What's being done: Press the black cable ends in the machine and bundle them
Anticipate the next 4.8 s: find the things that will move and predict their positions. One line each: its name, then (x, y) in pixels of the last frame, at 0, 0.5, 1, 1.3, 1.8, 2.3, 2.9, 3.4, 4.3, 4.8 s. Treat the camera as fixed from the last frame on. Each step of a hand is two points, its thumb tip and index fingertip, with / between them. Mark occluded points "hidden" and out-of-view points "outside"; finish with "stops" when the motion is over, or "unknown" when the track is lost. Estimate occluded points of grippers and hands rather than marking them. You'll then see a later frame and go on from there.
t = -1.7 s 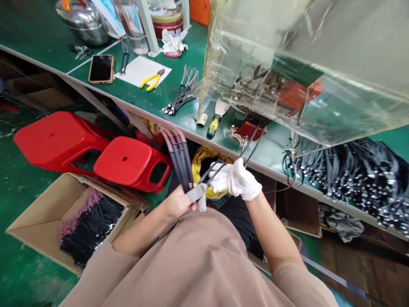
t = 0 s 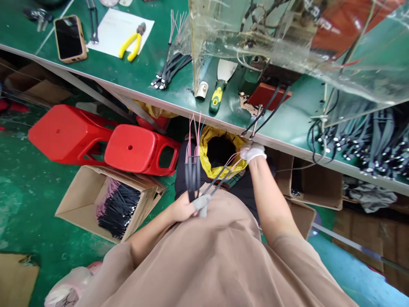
bunch of black cables with pink wire ends: (193, 172) (168, 150) (228, 112) (260, 91) (250, 115) (222, 154) (216, 168) (201, 171) (211, 167) (177, 155)
left hand: (210, 198)/(198, 215) (193, 163)/(200, 157) unknown

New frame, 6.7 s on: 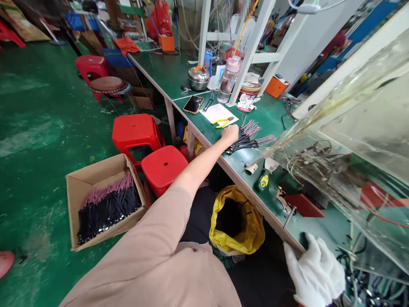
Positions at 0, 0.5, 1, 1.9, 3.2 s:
pair of black cables with pink wire ends: hidden hidden (293, 192) (292, 222) (278, 240)
right hand: (289, 244)/(309, 234) (303, 235)/(314, 227) (285, 177)/(275, 166) (282, 217)/(267, 213) (270, 245)/(256, 238)

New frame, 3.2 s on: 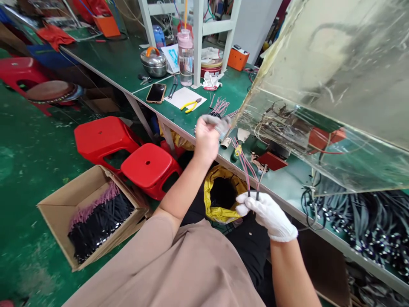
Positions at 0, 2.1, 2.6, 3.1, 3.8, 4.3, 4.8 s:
scraper with yellow-green handle: (238, 147) (238, 147) (238, 147) (240, 146) (254, 150) (260, 154) (268, 133)
small bunch of black cables: hidden hidden (378, 191) outside (397, 245) (393, 255) (389, 258)
left hand: (227, 116)/(210, 119) (218, 135)/(218, 127) (234, 157)/(233, 151) (238, 157)/(237, 149) (243, 156)/(245, 148) (248, 161)/(250, 154) (261, 140)/(266, 135)
right hand: (246, 199)/(238, 199) (363, 199)/(360, 198) (367, 189)/(358, 194) outside (408, 243)/outside outside (408, 256)/outside

